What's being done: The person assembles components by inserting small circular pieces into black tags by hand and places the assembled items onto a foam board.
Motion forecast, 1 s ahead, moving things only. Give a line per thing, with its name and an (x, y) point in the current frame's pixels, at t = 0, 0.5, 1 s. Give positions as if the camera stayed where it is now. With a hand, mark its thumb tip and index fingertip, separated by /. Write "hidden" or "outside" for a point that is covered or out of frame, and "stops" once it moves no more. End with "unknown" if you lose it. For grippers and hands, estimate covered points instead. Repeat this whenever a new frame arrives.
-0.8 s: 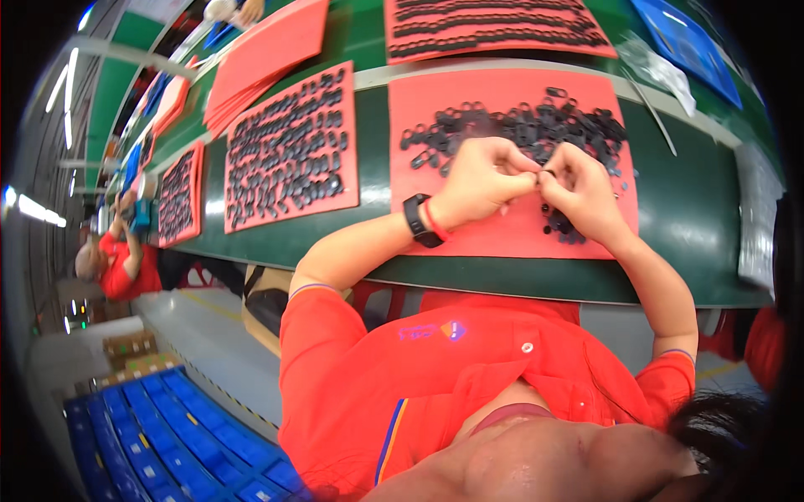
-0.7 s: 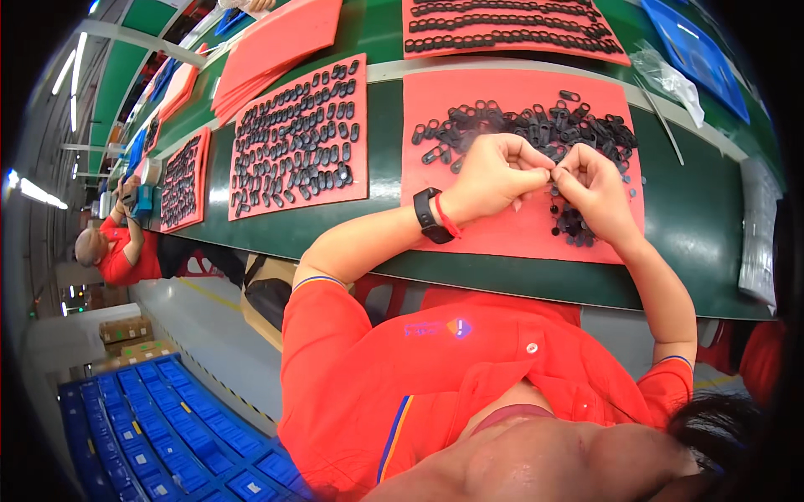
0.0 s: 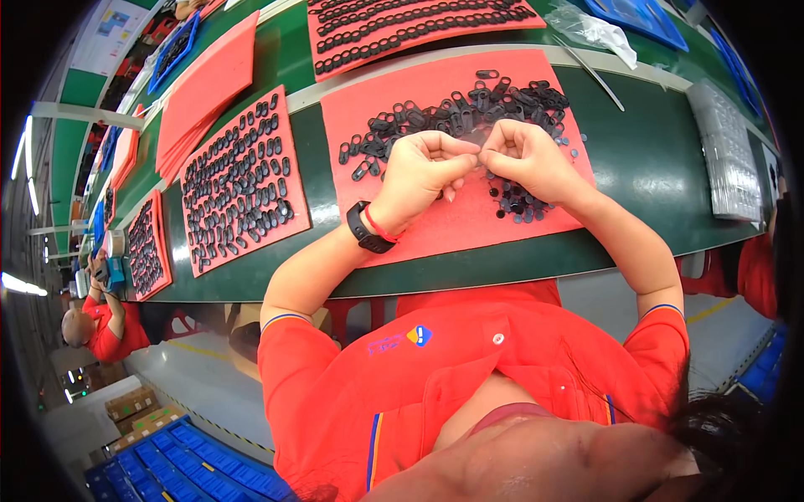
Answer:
black oval plastic tag: (481, 157) (464, 161) (206, 233)
left hand: (475, 157)/(474, 153) (439, 161)/(443, 154) (209, 231)/(203, 231)

